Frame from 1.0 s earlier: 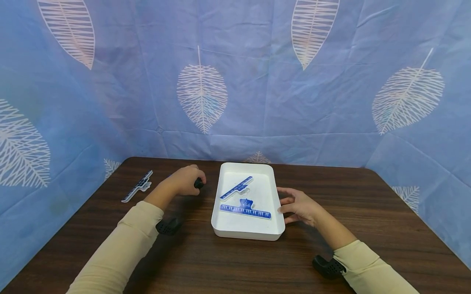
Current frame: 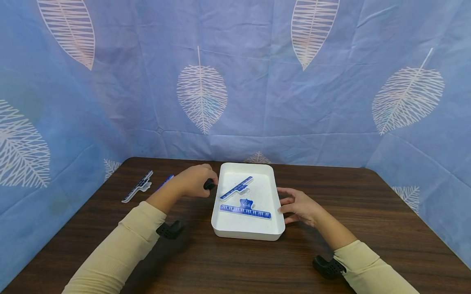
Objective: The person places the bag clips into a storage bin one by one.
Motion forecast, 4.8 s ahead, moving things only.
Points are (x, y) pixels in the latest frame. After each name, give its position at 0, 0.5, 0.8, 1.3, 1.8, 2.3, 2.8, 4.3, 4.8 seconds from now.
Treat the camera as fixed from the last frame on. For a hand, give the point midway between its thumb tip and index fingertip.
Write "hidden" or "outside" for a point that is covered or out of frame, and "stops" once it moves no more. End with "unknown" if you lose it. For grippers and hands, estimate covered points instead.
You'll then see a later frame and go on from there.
small black bag clip: (208, 185) (217, 183) (222, 181) (231, 178) (237, 177) (241, 179) (240, 181) (239, 182) (235, 183)
left hand: (217, 189) (226, 189) (231, 188) (240, 185) (246, 183) (249, 185) (248, 187) (248, 185) (251, 184)

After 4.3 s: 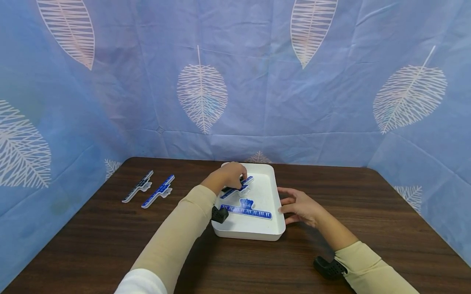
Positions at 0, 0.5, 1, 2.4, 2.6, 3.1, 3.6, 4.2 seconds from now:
left hand: (249, 184) (251, 183) (249, 185) (221, 190) (214, 190) (200, 190) (184, 190) (175, 192)

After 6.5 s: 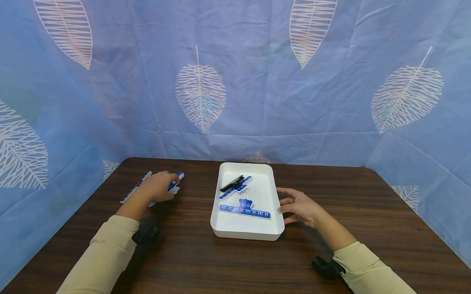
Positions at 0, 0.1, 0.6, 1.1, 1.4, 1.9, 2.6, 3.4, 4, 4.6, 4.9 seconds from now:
blue piano-pattern bag clip: (171, 185) (172, 186) (176, 185) (180, 185) (184, 185) (192, 185) (204, 185) (218, 187) (230, 190) (239, 193) (242, 194)
left hand: (182, 190) (183, 190) (187, 189) (192, 189) (196, 190) (204, 190) (216, 191) (230, 192) (240, 195) (249, 199) (252, 200)

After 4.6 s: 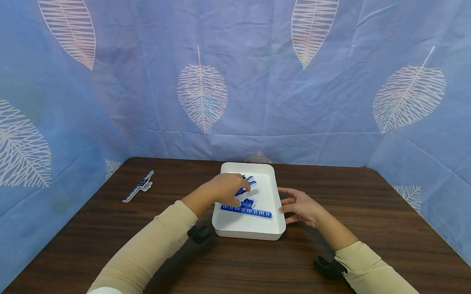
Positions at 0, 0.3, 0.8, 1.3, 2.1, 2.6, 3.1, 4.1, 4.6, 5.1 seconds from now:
left hand: (250, 199) (253, 200) (258, 200) (258, 196) (261, 193) (262, 195) (259, 197) (244, 195) (233, 194) (217, 194)

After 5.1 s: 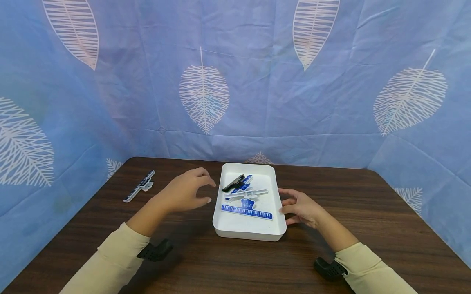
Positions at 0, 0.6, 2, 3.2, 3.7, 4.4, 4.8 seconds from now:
left hand: (218, 194) (205, 189) (174, 181) (160, 179) (156, 181) stops

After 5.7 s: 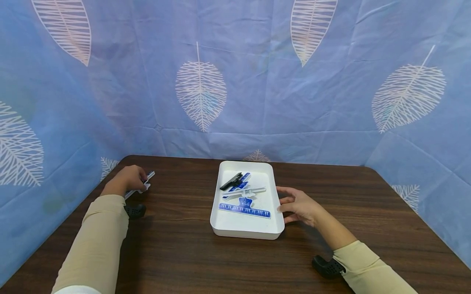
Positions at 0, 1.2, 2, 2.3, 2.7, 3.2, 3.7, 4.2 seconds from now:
black and white piano-pattern bag clip: (142, 183) (145, 185) (153, 185) (157, 185) (165, 187) (172, 187) (181, 189) (199, 191)
left hand: (151, 185) (155, 187) (165, 189) (169, 189) (176, 191) (184, 193) (193, 194) (210, 197)

